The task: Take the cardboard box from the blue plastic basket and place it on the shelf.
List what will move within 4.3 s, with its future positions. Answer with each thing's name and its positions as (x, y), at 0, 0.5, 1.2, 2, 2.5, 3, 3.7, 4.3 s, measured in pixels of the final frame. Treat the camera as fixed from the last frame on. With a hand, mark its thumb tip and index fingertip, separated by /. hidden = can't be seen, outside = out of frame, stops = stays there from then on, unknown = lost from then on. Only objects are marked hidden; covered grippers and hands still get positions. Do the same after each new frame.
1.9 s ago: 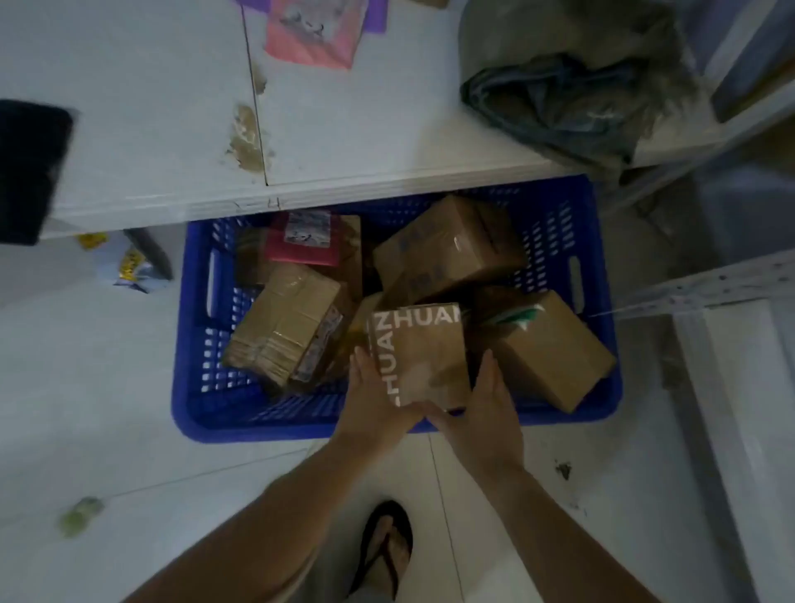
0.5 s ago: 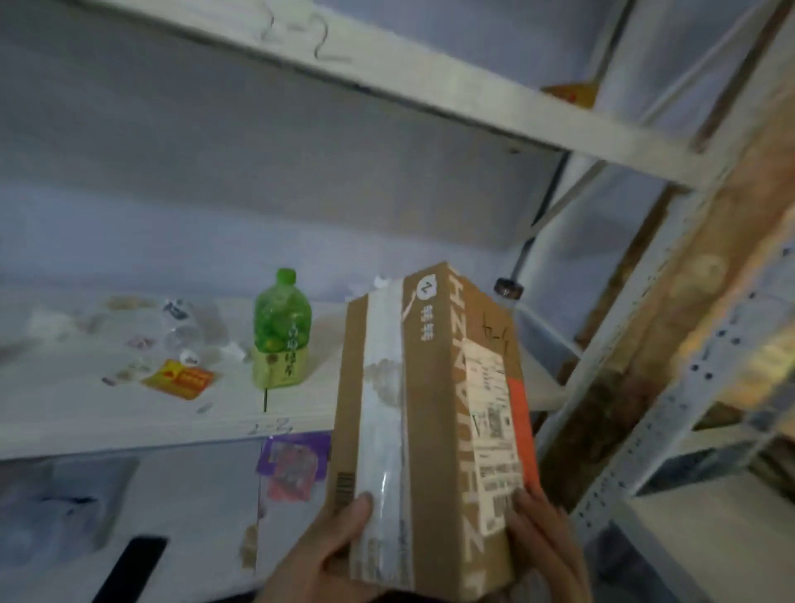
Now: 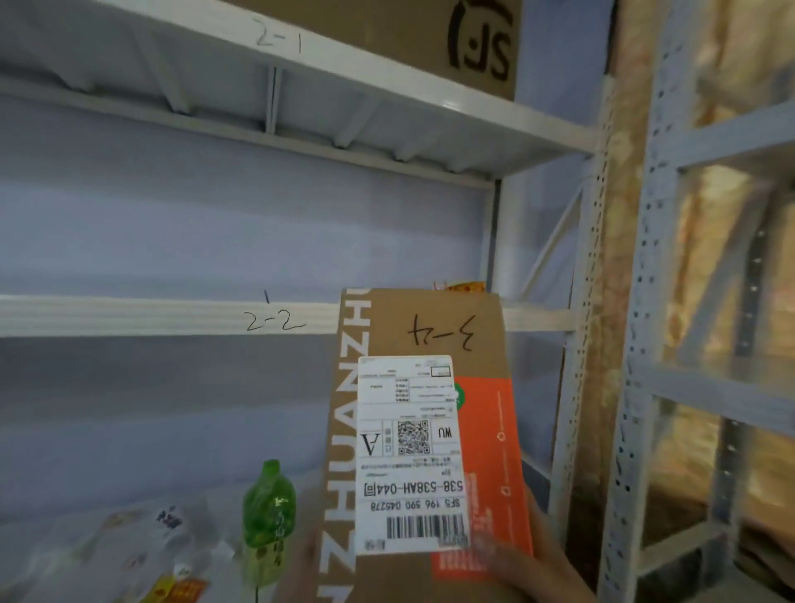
brown and orange cardboard box marked 3-4: (422, 448) (534, 360) (692, 188) hidden hidden hidden hidden hidden
left hand: outside/(359, 569) (496, 397)/(549, 243) (635, 227)/(624, 219) unknown

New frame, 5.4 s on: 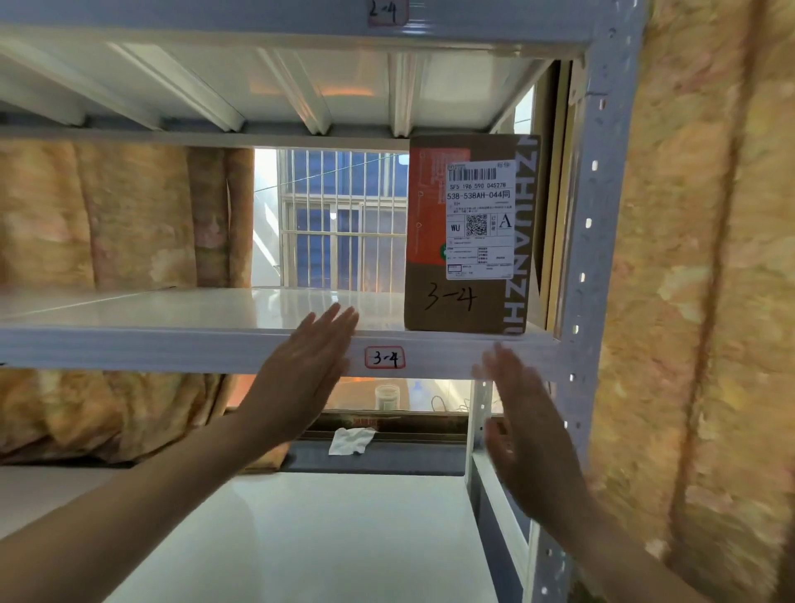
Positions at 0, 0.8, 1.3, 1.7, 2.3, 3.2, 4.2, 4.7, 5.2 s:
right hand: (485, 422)/(485, 352) outside unknown

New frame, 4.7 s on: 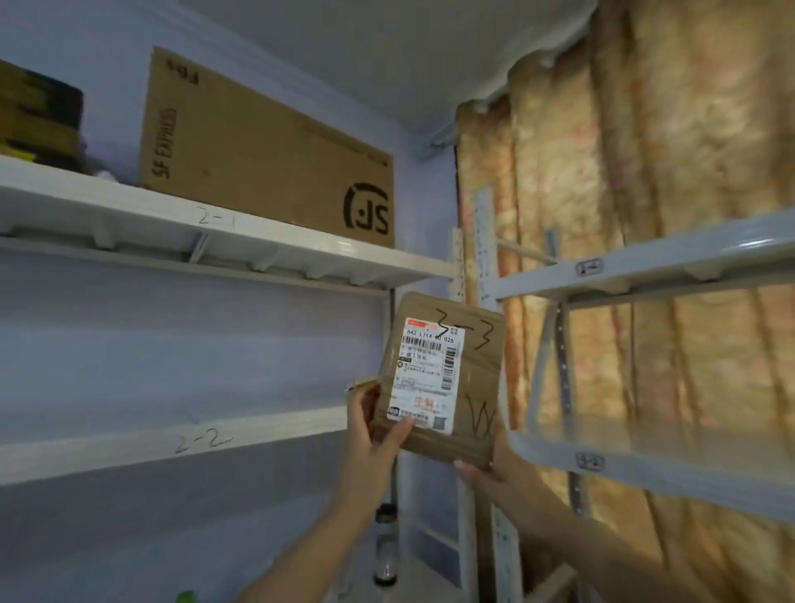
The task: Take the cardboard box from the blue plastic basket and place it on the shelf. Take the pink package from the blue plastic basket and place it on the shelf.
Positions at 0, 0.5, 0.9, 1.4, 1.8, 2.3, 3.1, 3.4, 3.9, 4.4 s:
small cardboard box marked 3-3: (441, 377) (611, 324) outside outside outside outside outside outside hidden hidden
left hand: (409, 422)/(390, 389) (577, 392)/(545, 342) outside/(779, 339) outside outside outside outside (574, 493)/(553, 470) outside outside
right hand: (452, 461)/(469, 395) (640, 416)/(647, 349) outside outside outside outside outside (747, 516)/(720, 490) outside outside

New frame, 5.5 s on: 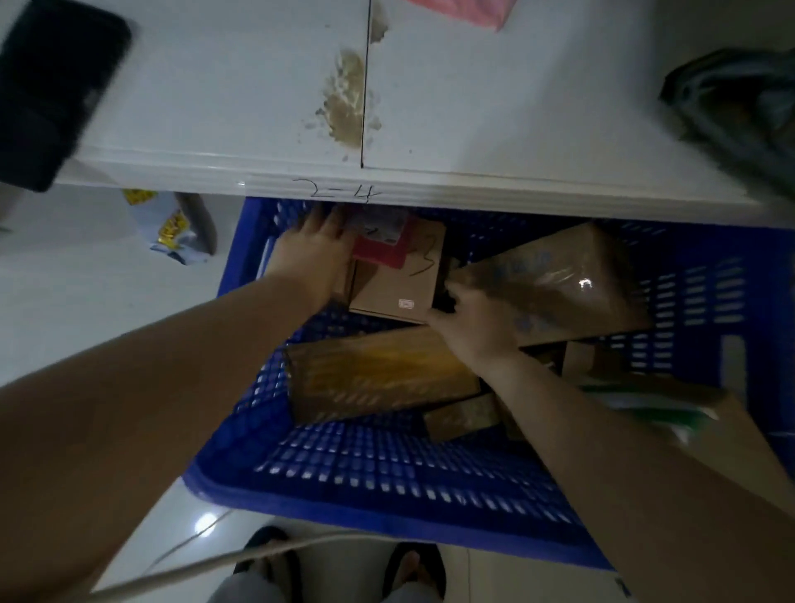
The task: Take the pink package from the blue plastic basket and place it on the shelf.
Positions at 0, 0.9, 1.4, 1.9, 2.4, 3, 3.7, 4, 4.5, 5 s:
pink bubble mailer marked 2-2: (379, 234) (561, 398) hidden hidden hidden hidden hidden hidden hidden hidden
left hand: (328, 268)/(360, 207) (475, 315)/(464, 301) unknown
right hand: (423, 303)/(433, 286) outside/(760, 490) unknown

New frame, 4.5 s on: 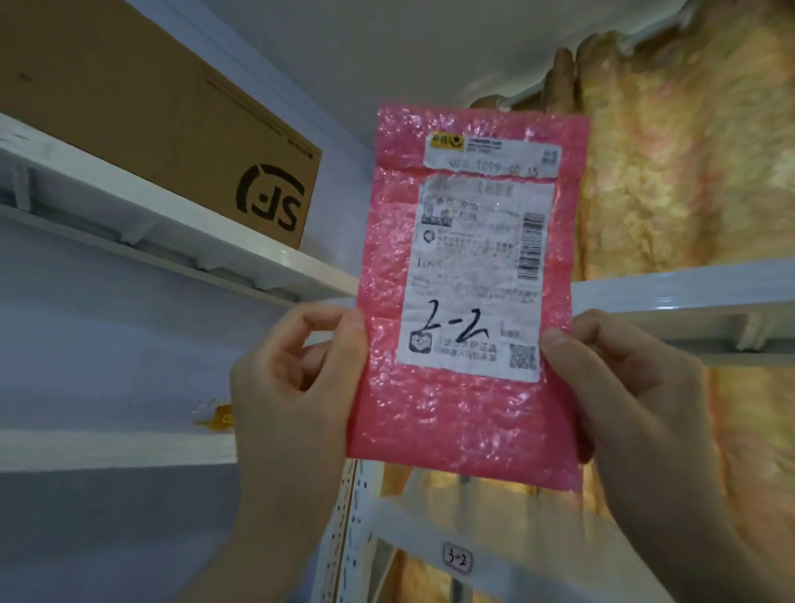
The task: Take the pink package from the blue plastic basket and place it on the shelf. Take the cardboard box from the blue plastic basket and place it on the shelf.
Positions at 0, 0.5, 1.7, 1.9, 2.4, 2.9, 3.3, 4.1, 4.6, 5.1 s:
pink bubble mailer marked 2-2: (470, 293) (412, 324) (476, 286) (473, 285) hidden hidden hidden hidden hidden hidden
left hand: (367, 317)/(384, 334) (355, 342)/(367, 343) (470, 289)/(472, 289) (472, 292)/(471, 294) (455, 279)/(460, 265) (328, 385)/(326, 356) outside unknown
right hand: (551, 339)/(549, 387) (454, 342)/(457, 370) (509, 287)/(519, 286) (518, 290)/(528, 292) (487, 271)/(488, 258) (360, 394)/(363, 360) outside unknown

